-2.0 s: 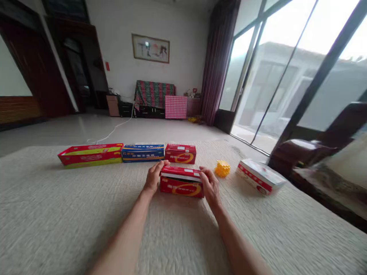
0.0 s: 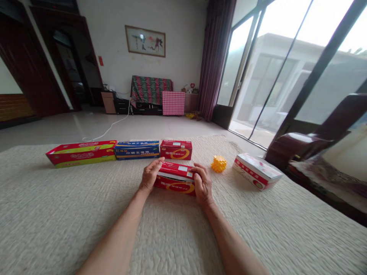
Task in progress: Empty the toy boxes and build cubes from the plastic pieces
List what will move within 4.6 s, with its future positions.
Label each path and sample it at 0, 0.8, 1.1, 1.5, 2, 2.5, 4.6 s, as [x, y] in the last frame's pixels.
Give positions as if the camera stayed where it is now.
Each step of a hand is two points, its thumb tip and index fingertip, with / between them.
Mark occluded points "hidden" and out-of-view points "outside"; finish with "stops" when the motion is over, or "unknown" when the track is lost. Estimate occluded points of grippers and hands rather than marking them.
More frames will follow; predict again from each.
red cardboard box: [175, 179] [178, 178] [178, 178] [178, 178] [178, 175] [181, 172] [200, 146]
left hand: [162, 162]/[164, 159] [162, 168]/[166, 159] [163, 168]/[164, 166] [164, 168]/[163, 167] [164, 167]/[166, 162] [162, 168]/[162, 162] [183, 164]/[187, 159]
right hand: [197, 174]/[192, 171] [197, 172]/[195, 170] [197, 173]/[195, 170] [198, 175]/[195, 172] [198, 175]/[195, 172] [198, 176]/[196, 171] [207, 148]/[200, 142]

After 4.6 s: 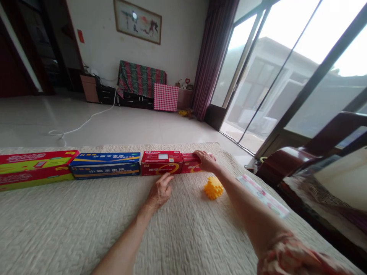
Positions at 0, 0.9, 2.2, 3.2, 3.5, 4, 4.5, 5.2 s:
white and red cardboard box: [264, 196] [254, 199] [142, 248] [144, 257] [146, 244] [148, 240] stops
left hand: [170, 187]/[175, 178] [255, 189]/[255, 185] [119, 262]/[130, 214] [118, 272]/[123, 207] [119, 264]/[120, 205] [107, 237]/[110, 201] [104, 240]/[120, 222] [107, 240]/[114, 238]
right hand: [200, 165]/[193, 156] [263, 215]/[263, 196] [166, 258]/[145, 233] [161, 232]/[155, 231] [166, 207]/[171, 197] [162, 216]/[172, 190] unknown

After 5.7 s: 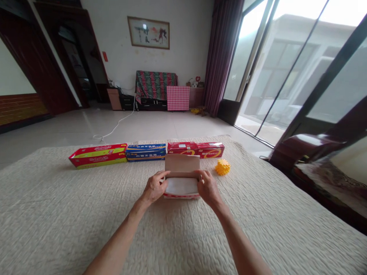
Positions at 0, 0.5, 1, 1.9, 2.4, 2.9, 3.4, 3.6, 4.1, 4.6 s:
white and red cardboard box: [182, 182] [190, 171] stops
solid yellow toothed piece: hidden hidden [221, 161] [221, 161] [221, 161] [224, 165] [191, 163] [183, 168] [180, 172] [180, 173]
left hand: [164, 181]/[170, 172] [175, 167]/[178, 164] [174, 166]/[177, 162] stops
right hand: [203, 183]/[195, 173] [207, 172]/[202, 164] [206, 168]/[203, 162] [208, 165]/[203, 164] [225, 160]/[224, 156] [221, 163]/[224, 162] [192, 166]/[192, 162] [182, 170]/[184, 168] [185, 168]/[188, 174] [219, 161]/[222, 159]

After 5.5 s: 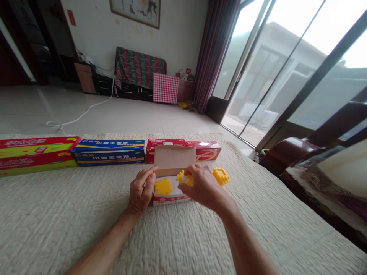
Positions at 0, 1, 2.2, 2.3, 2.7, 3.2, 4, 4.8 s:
yellow toothed frame piece: [221, 174] [220, 174] [165, 185] stops
solid yellow toothed piece: hidden hidden [219, 175] [219, 175] [219, 175] [220, 175] [186, 182] [187, 184]
right hand: [184, 183]/[186, 176] [215, 173]/[220, 171] [170, 175]/[173, 175] [181, 166]/[183, 168] [220, 171]/[223, 169] [219, 176]/[221, 174] [183, 182]/[190, 181] [218, 179]/[219, 175]

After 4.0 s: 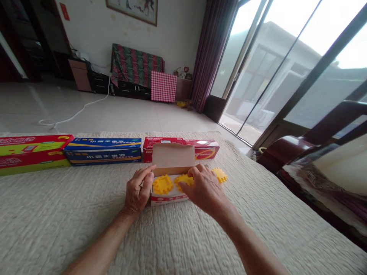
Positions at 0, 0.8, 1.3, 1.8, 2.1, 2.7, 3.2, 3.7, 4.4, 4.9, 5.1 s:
solid yellow toothed piece: [219, 174] [217, 174] [211, 162] [164, 180] [163, 183] stops
yellow toothed frame piece: hidden hidden hidden [219, 176] [218, 175] [217, 174] [220, 161] [184, 178] [185, 182] stops
yellow toothed frame piece: hidden hidden hidden hidden hidden hidden [218, 175] [218, 175] [218, 174] [219, 166] [202, 161]
right hand: [181, 181]/[188, 180] [216, 177]/[218, 173] [208, 168]/[211, 164] [162, 185]/[168, 179] [190, 166]/[192, 169] [215, 178]/[218, 173] [214, 165]/[219, 164] [180, 181]/[188, 179] [216, 173]/[220, 170] [217, 169]/[219, 168] [196, 168]/[199, 164]

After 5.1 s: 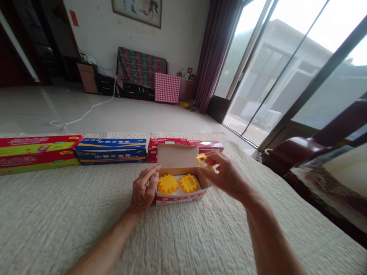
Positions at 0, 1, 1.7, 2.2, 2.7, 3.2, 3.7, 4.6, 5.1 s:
yellow toothed frame piece: [206, 162] [167, 183] [167, 183] [167, 183] [167, 183] [167, 183] [167, 183] hidden hidden
solid yellow toothed piece: [222, 178] [222, 178] [221, 176] [200, 167] [190, 179] stops
solid yellow toothed piece: hidden hidden hidden hidden [223, 178] [223, 178] [219, 176] [168, 178] [168, 181]
right hand: [200, 169]/[203, 165] [223, 165]/[224, 163] [218, 180]/[220, 175] [199, 171]/[202, 166] [188, 179]/[194, 176] [227, 168]/[227, 167] [215, 180]/[218, 175] [165, 183]/[172, 177] [223, 169]/[225, 166]

